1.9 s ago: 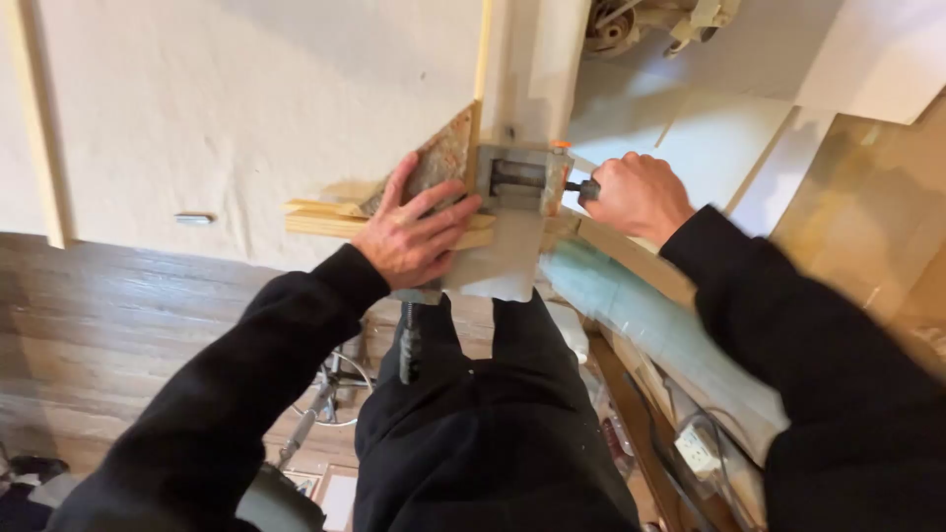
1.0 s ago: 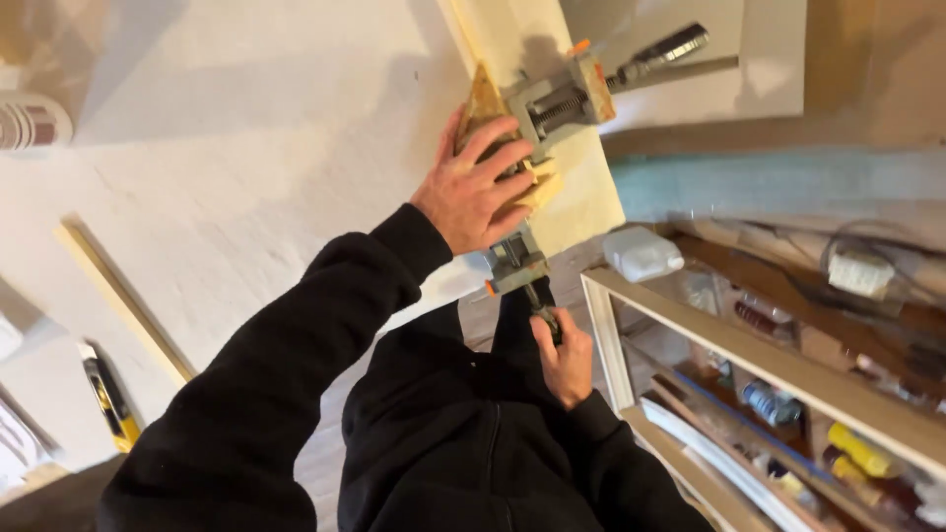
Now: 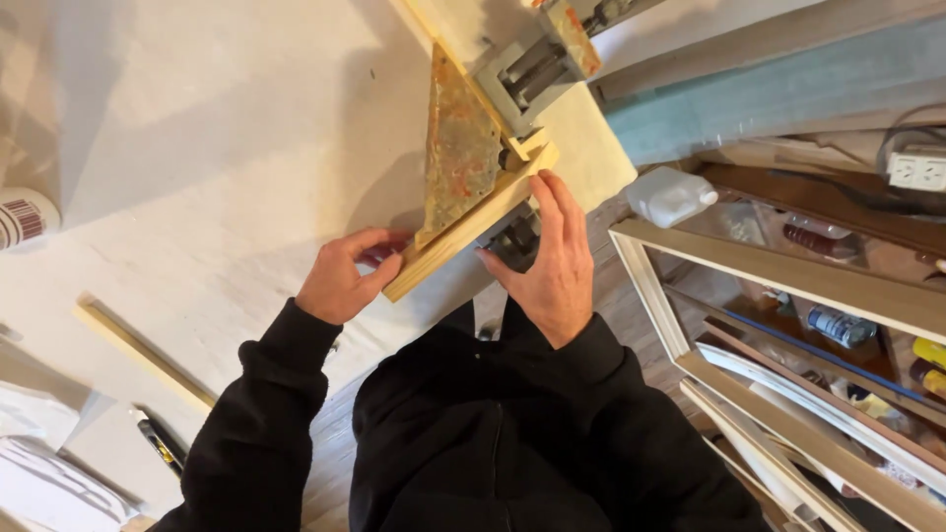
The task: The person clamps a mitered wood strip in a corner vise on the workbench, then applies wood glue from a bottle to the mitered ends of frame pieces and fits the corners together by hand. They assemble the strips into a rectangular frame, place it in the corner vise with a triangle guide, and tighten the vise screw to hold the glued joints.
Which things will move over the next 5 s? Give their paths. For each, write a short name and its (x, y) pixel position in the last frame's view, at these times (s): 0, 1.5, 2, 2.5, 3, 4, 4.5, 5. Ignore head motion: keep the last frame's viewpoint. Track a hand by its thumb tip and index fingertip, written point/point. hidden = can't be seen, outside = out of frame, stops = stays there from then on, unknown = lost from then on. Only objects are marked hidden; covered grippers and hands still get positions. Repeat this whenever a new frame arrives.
mitered wood strip: (466, 226) (450, 242) (459, 240) (476, 232) (470, 234) (467, 237) (459, 240) (456, 241)
black vise screw handle: hidden hidden hidden hidden hidden hidden (602, 307) (584, 311)
left hand: (398, 258)/(405, 238) (407, 255)/(420, 224) (408, 254)/(421, 222) (416, 249)/(427, 217) (416, 250)/(426, 216) (413, 255)/(423, 222) stops
right hand: (483, 252)/(535, 175) (491, 253)/(514, 197) (503, 251)/(530, 194) (519, 250)/(548, 191) (512, 251)/(543, 190) (545, 170)/(560, 164) (608, 261)/(621, 251) (583, 317)/(584, 294)

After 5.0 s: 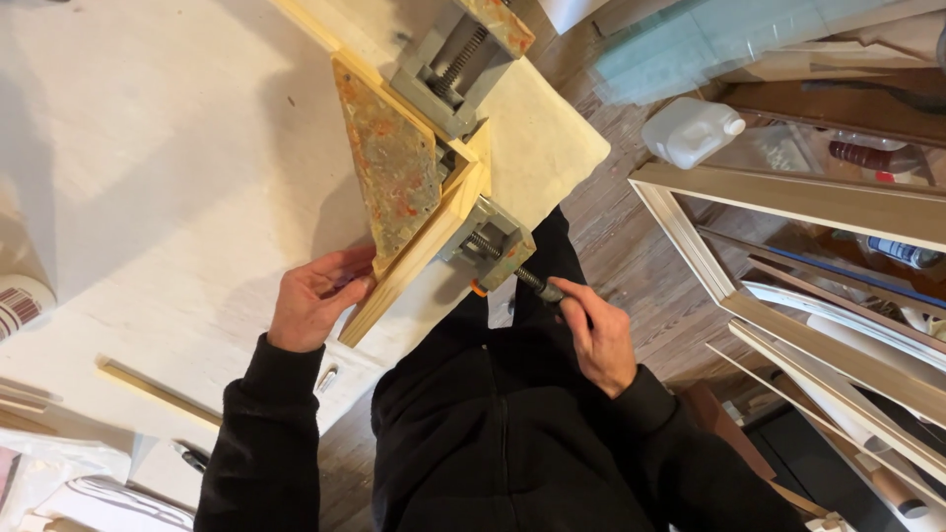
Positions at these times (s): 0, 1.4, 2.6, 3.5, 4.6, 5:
mitered wood strip: (411, 257) (413, 282) (391, 309) stops
black vise screw handle: (559, 299) (552, 307) (560, 337) stops
small gray strip of brad nails: (327, 378) (327, 378) (327, 378) (479, 483) (490, 520) (498, 506)
left hand: (365, 283)/(371, 247) (372, 300)/(367, 270) (478, 320)/(445, 331) (485, 498)/(462, 476) (500, 529)/(464, 504) (506, 507)/(481, 484)
right hand: (561, 304)/(558, 278) (545, 320)/(558, 284) (585, 11)/outside (477, 524)/outside (504, 510)/(481, 528) (518, 495)/(498, 506)

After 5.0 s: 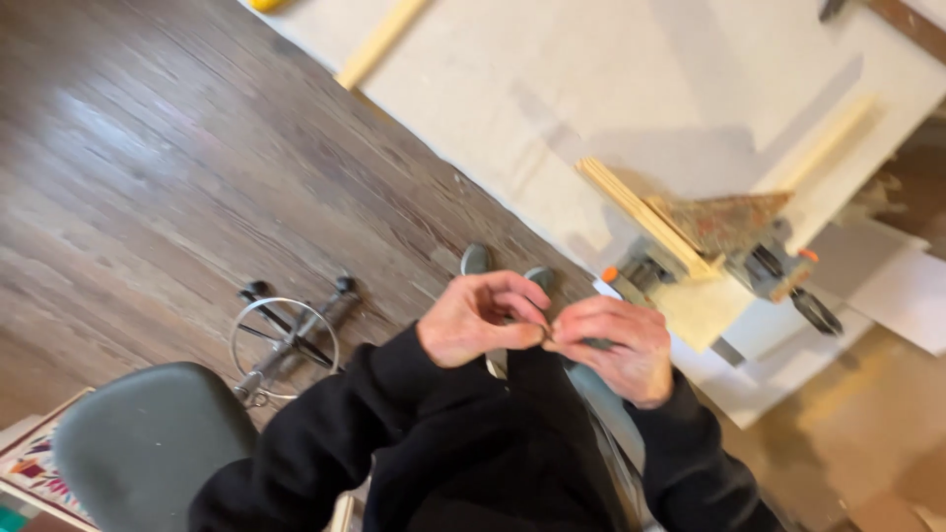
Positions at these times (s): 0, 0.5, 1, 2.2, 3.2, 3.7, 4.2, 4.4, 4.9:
small gray strip of brad nails: (538, 328) (510, 176) (507, 154) stops
wooden-handled hammer: hidden outside hidden hidden hidden hidden hidden outside (767, 358)
left hand: (533, 336)/(543, 308) (519, 180)/(523, 167) (577, 182)/(581, 162) (553, 359)/(551, 356) (719, 287)/(722, 278) (722, 280)/(723, 276) (724, 283)/(722, 280) (719, 288)/(715, 288) (709, 291)/(710, 288)
right hand: (550, 346)/(565, 332) (627, 309)/(626, 297) (723, 321)/(711, 322) (801, 368)/(800, 379) (741, 282)/(744, 272) unknown

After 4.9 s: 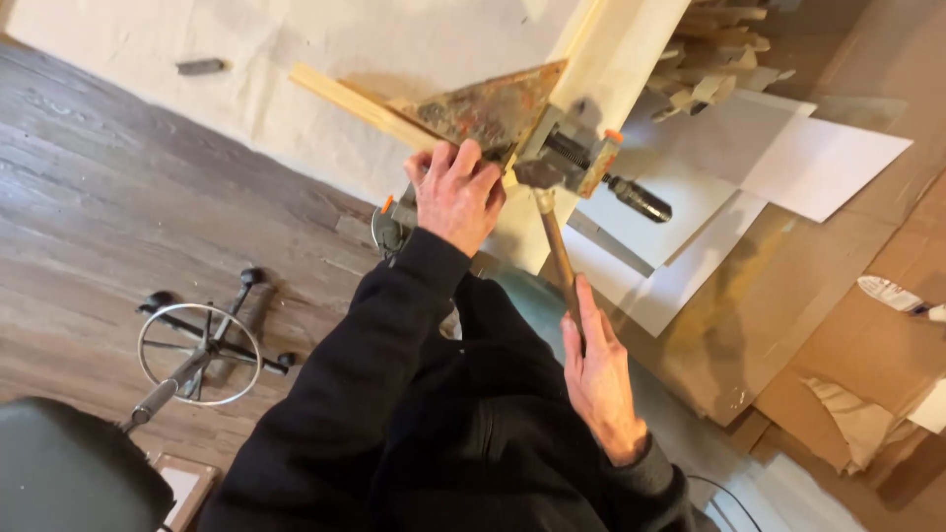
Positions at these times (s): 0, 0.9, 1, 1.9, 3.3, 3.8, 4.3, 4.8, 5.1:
black vise screw handle: (640, 199) (640, 199) (640, 199) (640, 199) (640, 199) (640, 199) (640, 199) (624, 209) (615, 196)
wooden-handled hammer: (559, 251) (549, 256) (548, 257) (555, 253) (555, 242) (784, 72) outside outside hidden
left hand: (497, 190)/(491, 185) (494, 188)/(487, 184) (493, 187)/(488, 184) (485, 192)/(504, 87) (485, 189)/(507, 88) (445, 218)/(437, 173) (410, 302)/(375, 270) (412, 272)/(388, 284) (398, 275)/(387, 280)
right hand: (566, 325)/(584, 279) (555, 326)/(572, 279) (554, 325)/(573, 278) (566, 327)/(572, 319) (568, 308)/(572, 308) (786, 142)/(784, 140) unknown

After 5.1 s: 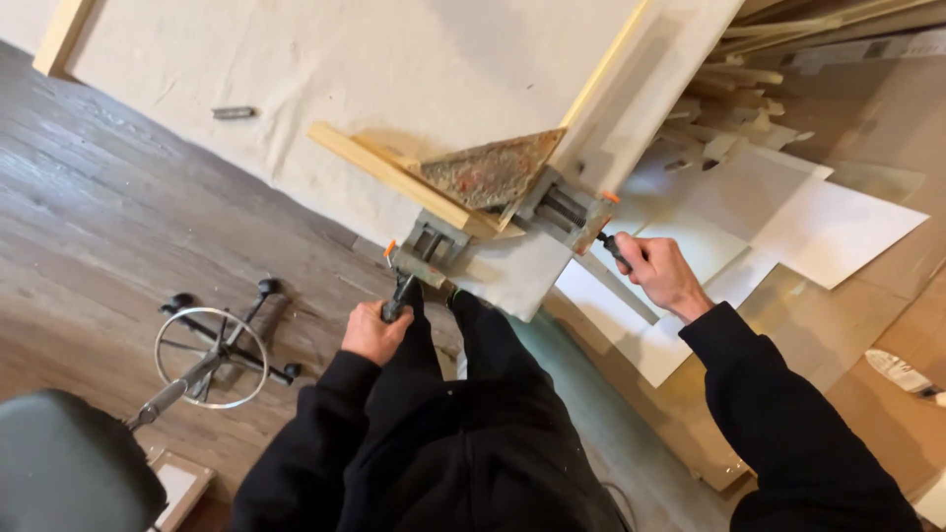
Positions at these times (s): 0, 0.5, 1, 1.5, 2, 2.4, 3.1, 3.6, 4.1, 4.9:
paint-stained triangle guide: (495, 170) (495, 170) (495, 170) (495, 170) (495, 170) (495, 170) (494, 174) (469, 101) (464, 140) (464, 140)
mitered wood strip: (396, 177) (396, 177) (396, 177) (396, 177) (396, 177) (396, 177) (396, 177) (396, 177) (437, 179) hidden
mitered wood strip: (576, 106) (576, 106) (576, 106) (576, 106) (576, 106) (576, 106) (576, 106) (576, 106) (562, 112) (269, 208)
black vise screw handle: (619, 253) (630, 237) (635, 251) (642, 251) (645, 252) (640, 247) (630, 253) (643, 276) stops
black vise screw handle: (396, 303) (400, 315) (383, 337) (383, 335) (388, 337) hidden hidden (388, 350) stops
left hand: (410, 312)/(399, 315) (418, 327)/(394, 340) (399, 333)/(381, 318) (376, 317)/(399, 327) (369, 328)/(398, 343) (411, 298)/(357, 261) (473, 217)/(456, 127) (455, 160)/(435, 95) (457, 184)/(428, 149) (222, 270)/(177, 189)
right hand: (618, 238)/(627, 276) (607, 242)/(629, 235) (650, 236)/(633, 266) (628, 258)/(653, 245) (640, 263)/(647, 251) (638, 262)/(667, 231) (653, 262)/(676, 236) (607, 164)/(599, 146) (564, 115)/(558, 109) (288, 245)/(285, 144)

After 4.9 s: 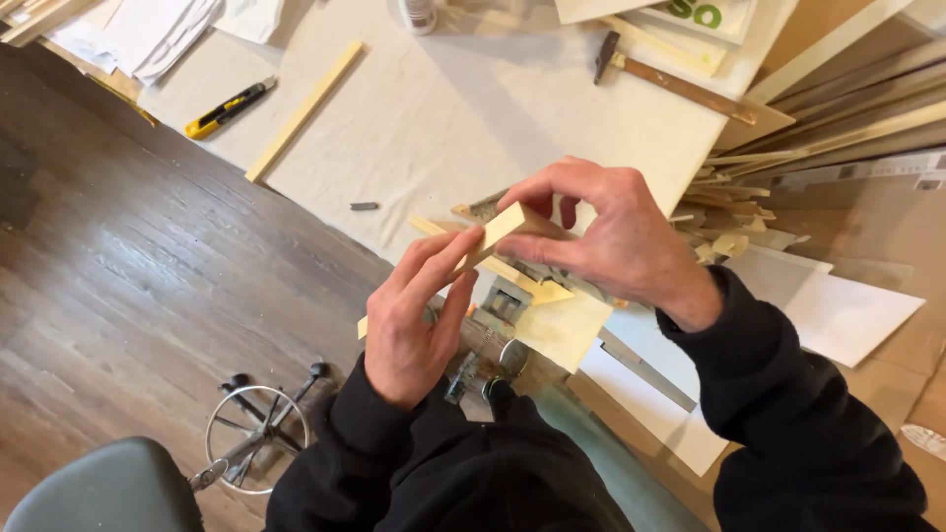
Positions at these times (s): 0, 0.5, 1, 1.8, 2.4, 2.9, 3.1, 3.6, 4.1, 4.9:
mitered wood strip: (550, 229) (313, 197) (357, 139) (363, 120) stops
yellow and black utility knife: (229, 109) (229, 109) (229, 109) (256, 121) (552, 406) (593, 359) (580, 359) (592, 359) (592, 353) (575, 369)
left hand: (471, 273)/(477, 225) (301, 256)/(286, 222) (320, 224)/(304, 207) (251, 157)/(238, 132) (509, 435)/(546, 379) (543, 306)/(569, 289) stops
right hand: (508, 263)/(508, 210) (354, 186)/(351, 171) (408, 272)/(405, 287) (371, 292)/(381, 268) (556, 373)/(573, 349) (590, 334)/(609, 317) (585, 335)/(603, 313) (588, 332)/(603, 313) (589, 329)/(604, 308) (587, 341)/(596, 317)

